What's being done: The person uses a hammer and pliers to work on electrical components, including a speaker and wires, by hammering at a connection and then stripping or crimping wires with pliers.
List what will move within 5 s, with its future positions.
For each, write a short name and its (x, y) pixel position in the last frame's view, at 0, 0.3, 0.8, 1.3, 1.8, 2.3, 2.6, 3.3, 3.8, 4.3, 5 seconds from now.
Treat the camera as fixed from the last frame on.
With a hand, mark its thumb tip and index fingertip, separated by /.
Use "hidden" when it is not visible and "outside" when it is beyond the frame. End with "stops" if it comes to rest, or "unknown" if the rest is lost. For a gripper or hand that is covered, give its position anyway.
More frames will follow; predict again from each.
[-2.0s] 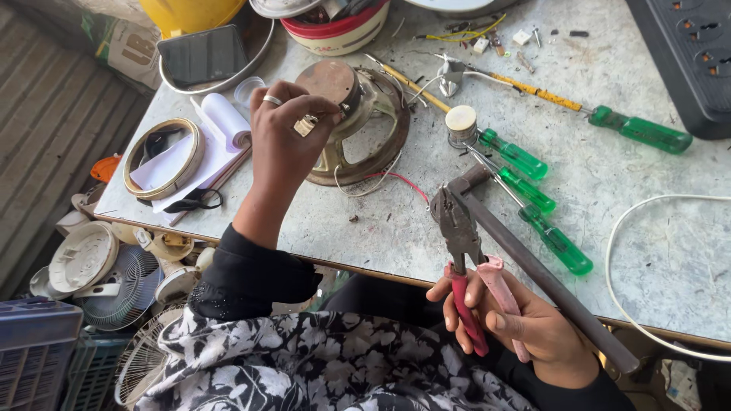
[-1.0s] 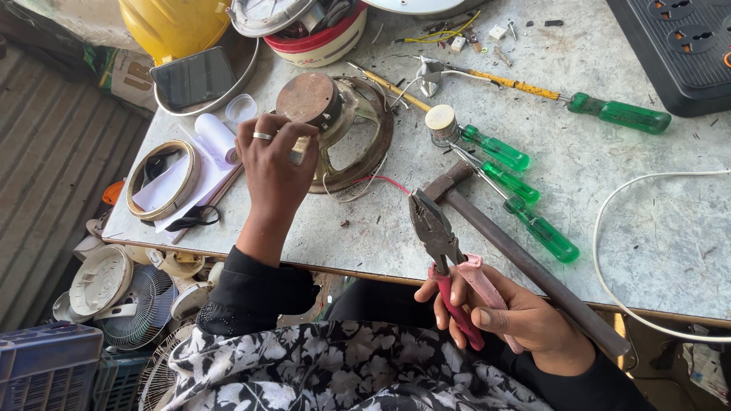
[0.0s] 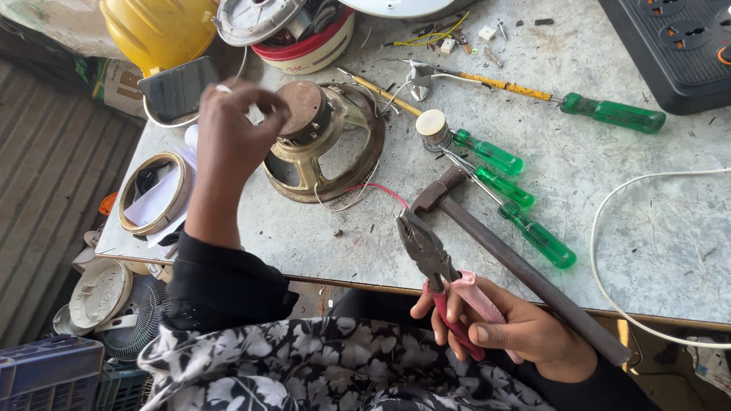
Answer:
pliers with red and pink handles: (441, 277) (441, 277) (451, 286) (476, 261) (486, 227) (489, 229) (486, 234) (486, 262) (489, 273) (480, 283) (466, 286)
short red wire: (382, 188) (382, 188) (382, 188) (382, 188) (398, 191) (396, 190) (393, 202) (377, 256) (391, 294) (372, 329) (355, 339)
short white wire: (359, 195) (359, 195) (359, 195) (359, 195) (389, 173) hidden hidden hidden hidden hidden hidden
left hand: (284, 105)/(280, 100) (284, 97)/(280, 91) (284, 40)/(281, 49) (314, 71)/(323, 69) (383, 185)/(371, 181) (381, 161)/(380, 141) (414, 170)/(413, 166) (409, 213)/(401, 197) (427, 253)/(426, 239) (425, 280)/(406, 272) (410, 294)/(392, 283)
right hand: (477, 331)/(454, 319) (475, 329)/(452, 317) (484, 340)/(465, 330) (502, 315)/(480, 304) (524, 278)/(490, 258) (519, 278)/(487, 251) (518, 281)/(483, 252) (491, 329)/(470, 262) (498, 336)/(480, 263) (493, 348)/(479, 270) (479, 351)/(467, 274)

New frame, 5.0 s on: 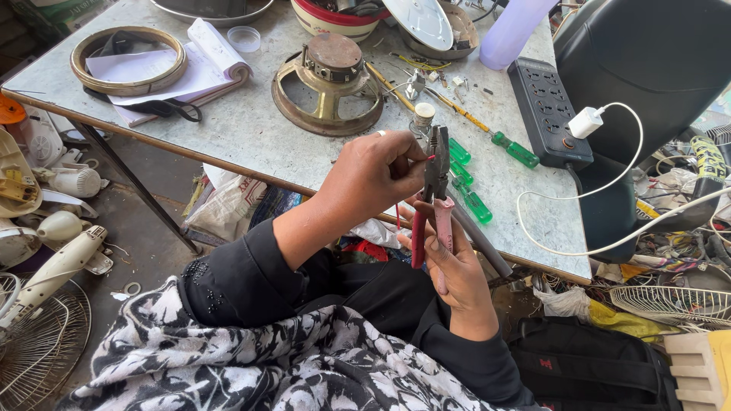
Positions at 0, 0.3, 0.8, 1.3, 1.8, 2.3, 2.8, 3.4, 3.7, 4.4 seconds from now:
pliers with red and pink handles: (434, 199) (425, 196) (415, 164) (424, 160) (432, 166) (468, 184) (479, 190) (467, 200) (477, 204) (488, 197)
short red wire: (411, 163) (403, 163) (395, 129) (415, 121) (394, 120) (422, 176) (431, 224) (424, 226) (420, 225) (409, 132)
left hand: (424, 171)/(414, 162) (415, 171)/(405, 163) (399, 133)/(400, 123) (412, 116)/(413, 112) (385, 115)/(383, 114) (409, 174)/(411, 168) (422, 222)/(425, 212) (422, 215)/(423, 218) (417, 219)/(416, 222) (442, 221)/(443, 202)
right hand: (434, 236)/(430, 198) (429, 229)/(419, 227) (417, 189)/(404, 171) (419, 186)/(405, 187) (445, 190)/(422, 160) (454, 210)/(460, 183) (449, 224)/(469, 181) (433, 236)/(453, 192) (440, 232)/(472, 198) (453, 218)/(481, 190)

